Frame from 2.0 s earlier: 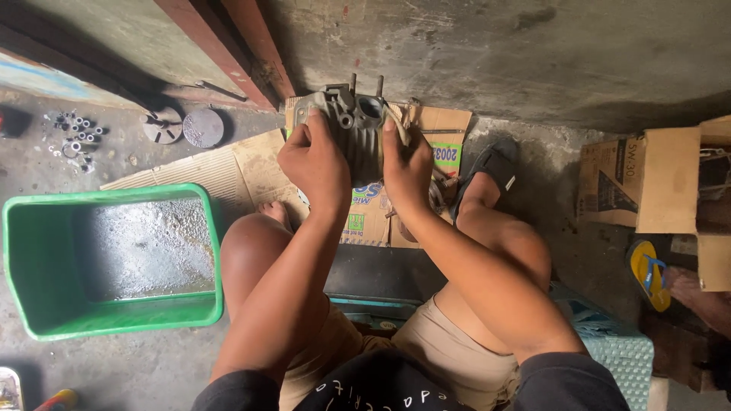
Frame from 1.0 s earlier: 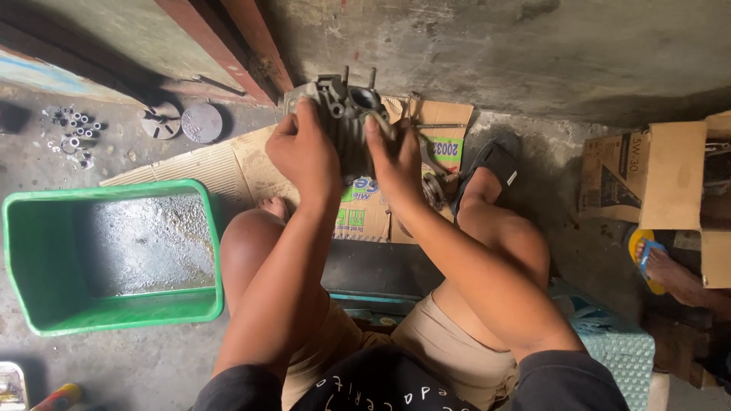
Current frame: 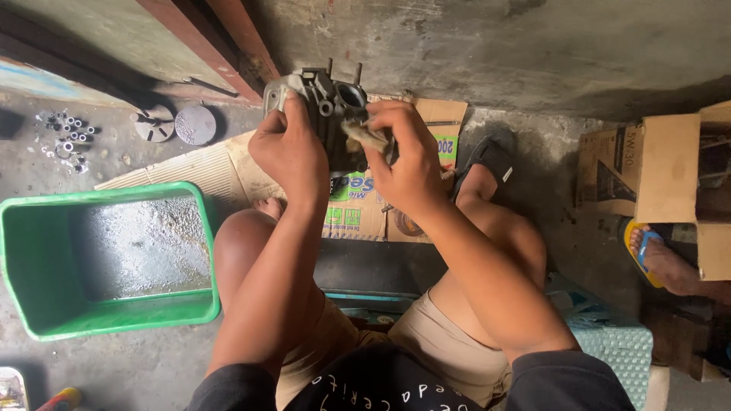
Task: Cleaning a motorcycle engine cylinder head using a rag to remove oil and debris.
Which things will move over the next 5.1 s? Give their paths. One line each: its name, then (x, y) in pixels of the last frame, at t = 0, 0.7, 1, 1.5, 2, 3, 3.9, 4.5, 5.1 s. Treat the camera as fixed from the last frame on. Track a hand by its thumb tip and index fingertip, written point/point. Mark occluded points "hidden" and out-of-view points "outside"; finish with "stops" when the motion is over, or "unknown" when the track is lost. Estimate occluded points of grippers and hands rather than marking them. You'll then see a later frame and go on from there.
small dirty beige rag: (367, 137) (351, 144) (349, 154) (364, 136) (355, 132) (343, 131) (351, 139) (354, 135) (336, 168)
right hand: (365, 133)/(376, 125) (353, 140)/(347, 130) (350, 150)/(347, 149) (382, 126)/(379, 121) (359, 145)/(360, 130) (350, 149)/(345, 144) (350, 155)/(342, 145) (370, 143)/(359, 125) (343, 174)/(338, 174)

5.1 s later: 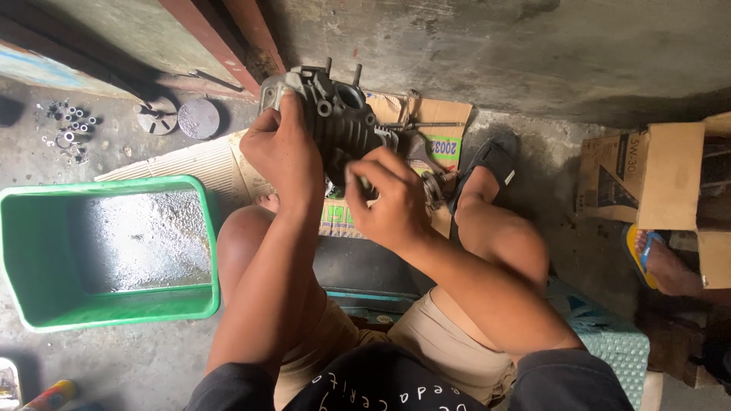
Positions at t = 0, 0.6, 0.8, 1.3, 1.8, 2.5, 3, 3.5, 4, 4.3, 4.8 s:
grey finned metal cylinder head: (320, 116) (329, 124) (329, 127) (327, 126) (330, 127) (334, 129) (335, 123) (326, 120) (324, 124) (330, 124) (332, 124)
small dirty beige rag: (346, 166) (387, 142) (354, 142) (355, 139) (358, 191) (356, 189) (359, 138) (365, 153) (350, 186) (360, 155) (352, 186)
left hand: (292, 100)/(295, 141) (306, 105)/(309, 146) (310, 106)/(310, 148) (307, 105)/(308, 147) (309, 109)/(311, 149) (313, 112)/(314, 150) (312, 106)/(312, 149) (301, 105)/(302, 143) (300, 107)/(299, 147) (305, 107)/(305, 147) (308, 110)/(304, 149)
right hand: (353, 171)/(348, 171) (378, 134)/(396, 138) (356, 138)/(360, 133) (365, 137)/(361, 129) (358, 162)/(353, 160) (361, 158)/(355, 157) (367, 146)/(363, 137) (373, 147)/(365, 143) (352, 178)/(346, 181) (367, 151)/(361, 145) (348, 174)/(347, 178)

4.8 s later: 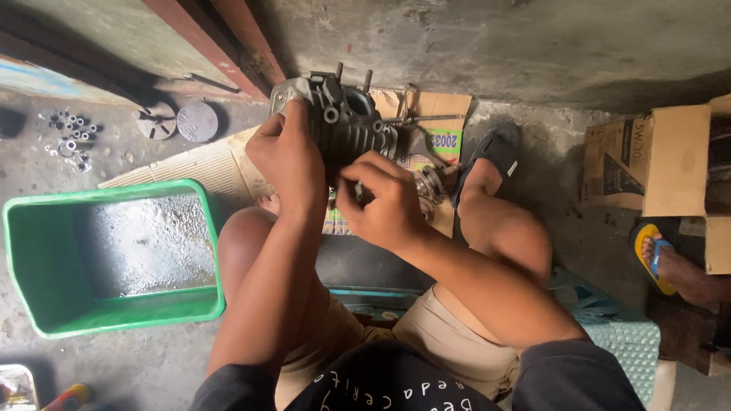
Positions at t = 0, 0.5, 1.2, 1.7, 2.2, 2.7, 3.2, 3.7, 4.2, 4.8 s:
grey finned metal cylinder head: (326, 121) (326, 124) (328, 125) (329, 125) (326, 124) (316, 120) (318, 122) (316, 123) (305, 117) (314, 124)
small dirty beige rag: (348, 183) (357, 145) (371, 138) (367, 143) (374, 139) (364, 167) (364, 163) (367, 140) (358, 170) (380, 138)
left hand: (301, 107)/(298, 147) (301, 108)/(298, 148) (302, 106)/(300, 148) (304, 105)/(300, 145) (299, 103)/(293, 146) (288, 102)/(285, 138) (288, 104)/(283, 139) (288, 105)/(285, 138) (275, 103)/(278, 140) (283, 106)/(283, 142)
right hand: (344, 170)/(343, 175) (360, 155)/(355, 157) (380, 137)/(376, 136) (373, 152)/(369, 148) (382, 141)/(378, 137) (374, 157)/(369, 155) (364, 166)/(361, 164) (376, 148)/(369, 143) (357, 174)/(356, 168) (372, 135)/(376, 125)

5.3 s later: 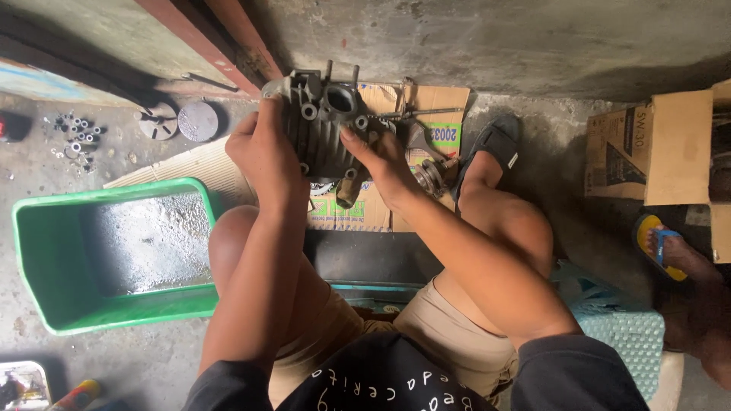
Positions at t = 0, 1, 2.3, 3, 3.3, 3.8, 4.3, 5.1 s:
grey finned metal cylinder head: (316, 124) (392, 100) (396, 137) (379, 128) (373, 132) (367, 130) (370, 125) (362, 124)
small dirty beige rag: (351, 185) (417, 173) hidden hidden hidden hidden hidden (391, 188)
left hand: (284, 100)/(280, 135) (307, 94)/(321, 80) (302, 137)/(363, 115) (311, 120)/(351, 96) (348, 136)/(345, 84) (339, 129)/(330, 68) (336, 140)/(332, 65) (324, 118)/(324, 53)
right hand: (346, 135)/(349, 139) (450, 93)/(432, 86) (475, 155)/(462, 156) (473, 170)/(465, 177) (459, 163)/(455, 173) (403, 113)/(407, 134) (436, 97)/(405, 101) (408, 113)/(380, 119)

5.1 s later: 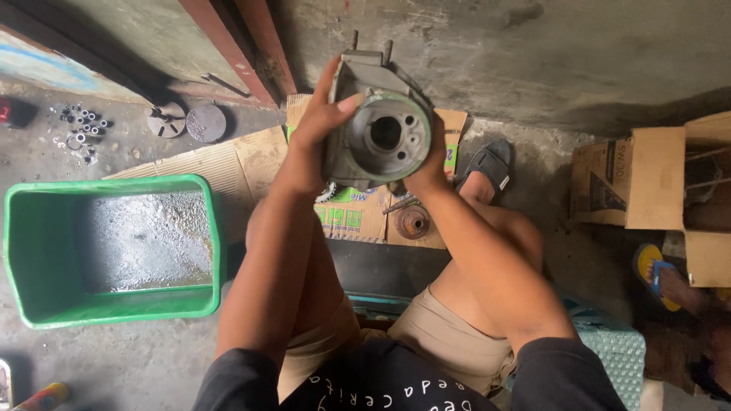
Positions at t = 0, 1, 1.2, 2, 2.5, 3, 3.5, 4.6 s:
grey finned metal cylinder head: (377, 121) (304, 217) (279, 243) (267, 252) (262, 252) (267, 257) (258, 259) (269, 252)
small dirty beige rag: (396, 186) (355, 252) (371, 213) (328, 218) (301, 222) (302, 243) (284, 248) (291, 256)
left hand: (351, 105)/(349, 53) (282, 229)/(287, 170) (271, 242)/(277, 173) (268, 259)/(251, 198) (253, 258)/(236, 197) (264, 262)/(244, 198) (251, 264)/(232, 201) (261, 253)/(244, 190)
right hand: (417, 118)/(390, 122) (352, 190)/(337, 193) (370, 164)/(356, 168) (335, 276)/(322, 264) (315, 245)/(303, 244) (308, 267)/(307, 271) (301, 258)/(297, 264) (310, 249)/(305, 251)

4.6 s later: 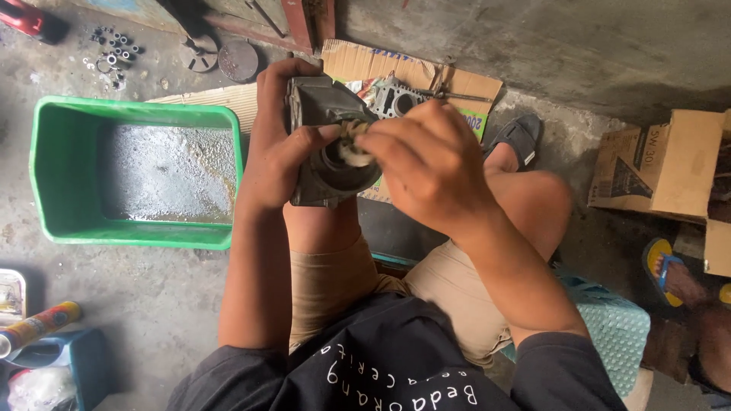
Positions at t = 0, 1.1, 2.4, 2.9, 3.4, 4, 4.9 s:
grey finned metal cylinder head: (331, 139) (335, 135) (315, 140) (311, 135) (303, 145) (311, 149) (308, 154)
small dirty beige rag: (355, 143) (364, 147) (341, 148) (314, 177) (328, 165) (351, 92) (339, 120)
left hand: (328, 135)/(314, 74) (336, 133)/(322, 76) (306, 128)/(297, 108) (296, 124)/(286, 110) (295, 143)/(282, 120) (289, 118)/(291, 114) (286, 127)/(265, 74)
right hand: (374, 139)/(369, 139) (382, 187)/(379, 182) (370, 174)/(355, 170) (310, 193)/(296, 156) (337, 178)/(334, 176) (371, 135)/(369, 128) (341, 119)/(357, 126)

